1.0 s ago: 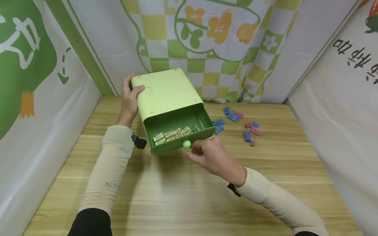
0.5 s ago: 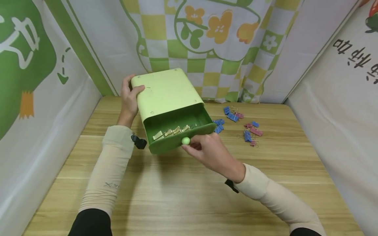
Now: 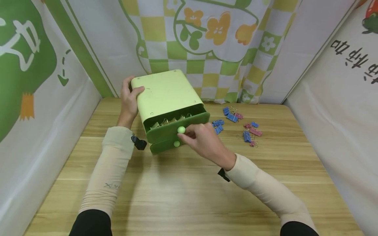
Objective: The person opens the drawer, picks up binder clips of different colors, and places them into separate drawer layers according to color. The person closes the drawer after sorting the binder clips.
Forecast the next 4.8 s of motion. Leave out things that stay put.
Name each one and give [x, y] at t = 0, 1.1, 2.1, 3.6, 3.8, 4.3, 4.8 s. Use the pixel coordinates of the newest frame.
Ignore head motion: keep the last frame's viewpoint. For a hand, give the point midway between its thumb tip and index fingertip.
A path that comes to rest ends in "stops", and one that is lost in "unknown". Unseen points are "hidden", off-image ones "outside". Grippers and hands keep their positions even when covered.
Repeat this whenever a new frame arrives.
green drawer with round knob: [177, 127] [174, 117] stops
green drawer with round knob: [168, 138] [168, 138] [168, 138] [174, 133] [175, 134] [177, 139] [179, 142]
left hand: [135, 82] [135, 82] [132, 95] [146, 109] stops
right hand: [176, 137] [171, 124] [176, 135] [173, 140] [174, 143] [178, 152] [179, 159]

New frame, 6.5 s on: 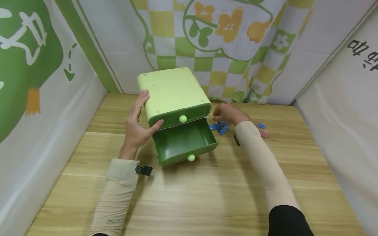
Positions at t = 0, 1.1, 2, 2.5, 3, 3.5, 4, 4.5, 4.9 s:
blue binder clip: [214, 127] [214, 119] [206, 130] [186, 138] [172, 147] [166, 151] stops
right hand: [207, 119] [214, 115] [208, 125] [188, 133] [172, 141] [164, 146] [167, 147] [189, 131] [210, 125]

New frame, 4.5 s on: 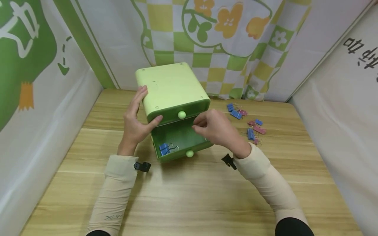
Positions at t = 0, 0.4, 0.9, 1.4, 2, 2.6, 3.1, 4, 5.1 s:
blue binder clip: [224, 131] [224, 131] [224, 131] [224, 131] [224, 130] [225, 128] [221, 124] [195, 132] [174, 145]
right hand: [188, 127] [209, 122] [218, 126] [215, 125] [223, 123] [222, 125] [220, 121] [195, 126] [173, 139]

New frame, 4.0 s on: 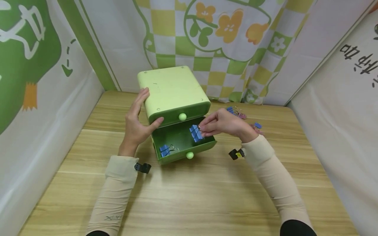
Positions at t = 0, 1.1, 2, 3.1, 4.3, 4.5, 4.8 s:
blue binder clip: [196, 133] [175, 146] [176, 147] [173, 149] stops
right hand: [196, 128] [174, 141] [183, 141] [196, 129] [220, 123] stops

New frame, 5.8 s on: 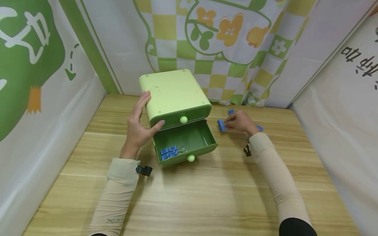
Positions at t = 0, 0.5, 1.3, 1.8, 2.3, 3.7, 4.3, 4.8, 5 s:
blue binder clip: [221, 125] [220, 124] [219, 122] [209, 128] [197, 133] [183, 147] [186, 147] stops
right hand: [219, 124] [219, 123] [220, 121] [210, 126] [198, 131] [185, 145] [195, 140] [209, 133] [218, 126]

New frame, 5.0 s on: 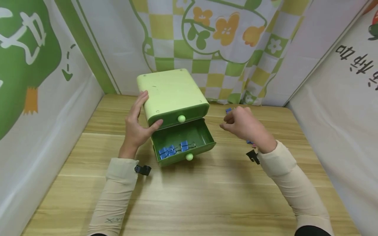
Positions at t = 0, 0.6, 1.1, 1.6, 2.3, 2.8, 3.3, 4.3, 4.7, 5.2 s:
blue binder clip: [250, 142] [250, 142] [250, 142] [248, 139] [245, 135] [237, 131] [234, 125] [214, 129] [205, 131] [198, 135]
right hand: [216, 125] [240, 134] [242, 134] [241, 133] [243, 133] [234, 128] [231, 124] [213, 125] [205, 125] [197, 130]

